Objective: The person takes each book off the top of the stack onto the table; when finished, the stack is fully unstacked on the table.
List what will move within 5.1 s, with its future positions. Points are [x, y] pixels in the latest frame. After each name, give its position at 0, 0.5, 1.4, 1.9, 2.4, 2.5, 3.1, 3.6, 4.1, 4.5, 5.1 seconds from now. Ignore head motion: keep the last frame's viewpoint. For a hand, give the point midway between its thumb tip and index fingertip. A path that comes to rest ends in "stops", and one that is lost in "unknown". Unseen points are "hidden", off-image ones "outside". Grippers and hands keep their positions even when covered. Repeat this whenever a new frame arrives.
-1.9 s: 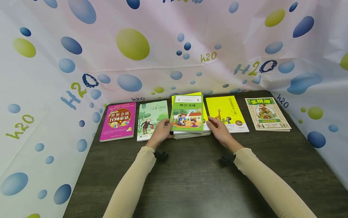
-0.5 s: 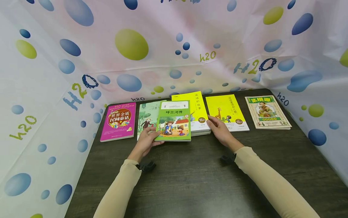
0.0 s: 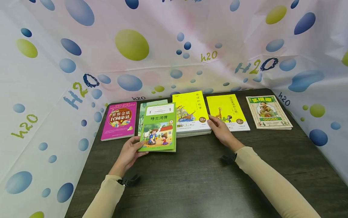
green book with farmhouse cover: [159, 127] [138, 146] [117, 170] [105, 183] stops
left hand: [142, 139] [121, 159] unknown

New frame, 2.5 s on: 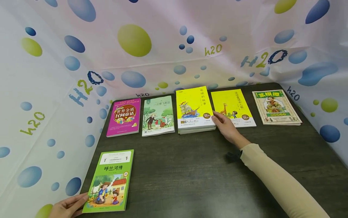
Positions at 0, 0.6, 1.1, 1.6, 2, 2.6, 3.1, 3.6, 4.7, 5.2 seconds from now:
left hand: [90, 198] [88, 184] [116, 155] [145, 135] [158, 124] [167, 117] [174, 111] [177, 108] [178, 109] [175, 110]

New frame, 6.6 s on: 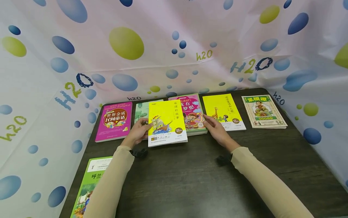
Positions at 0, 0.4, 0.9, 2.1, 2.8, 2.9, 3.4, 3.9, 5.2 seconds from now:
yellow book with sailing ship: [167, 122] [163, 128] [155, 142] [145, 178] [145, 182] [146, 182] [149, 180] stops
left hand: [150, 122] [146, 128] [137, 142] [127, 175] [127, 179] [127, 179] [124, 181] [126, 174] [165, 117]

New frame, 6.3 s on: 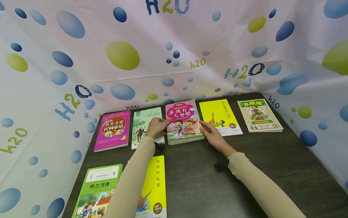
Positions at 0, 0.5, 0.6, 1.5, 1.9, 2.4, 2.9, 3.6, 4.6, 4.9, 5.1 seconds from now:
pink book with two cartoon children: [183, 120] [183, 120] [183, 120] [182, 120] [178, 121] [176, 126] [172, 129] [179, 145] [195, 183] [195, 186] [195, 187]
left hand: [169, 121] [170, 121] [169, 122] [169, 123] [164, 123] [161, 124] [157, 127] [163, 143] [176, 177] [177, 179] [177, 181]

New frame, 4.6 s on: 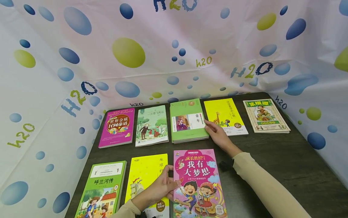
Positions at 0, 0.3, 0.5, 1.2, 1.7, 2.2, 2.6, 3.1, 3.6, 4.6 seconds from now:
left hand: [180, 176] [181, 178] [180, 180] [176, 182] [174, 178] [171, 158] [168, 134] [169, 124] [169, 120] [171, 123]

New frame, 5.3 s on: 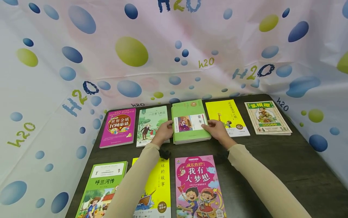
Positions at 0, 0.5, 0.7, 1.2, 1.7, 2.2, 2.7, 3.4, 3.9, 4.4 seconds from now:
light green book with white band: [190, 120] [194, 120] [198, 121] [204, 124] [220, 133] [238, 151] [250, 166] [253, 179] stops
right hand: [205, 123] [209, 120] [213, 120] [221, 124] [238, 132] [258, 153] [271, 171] [276, 184] stops

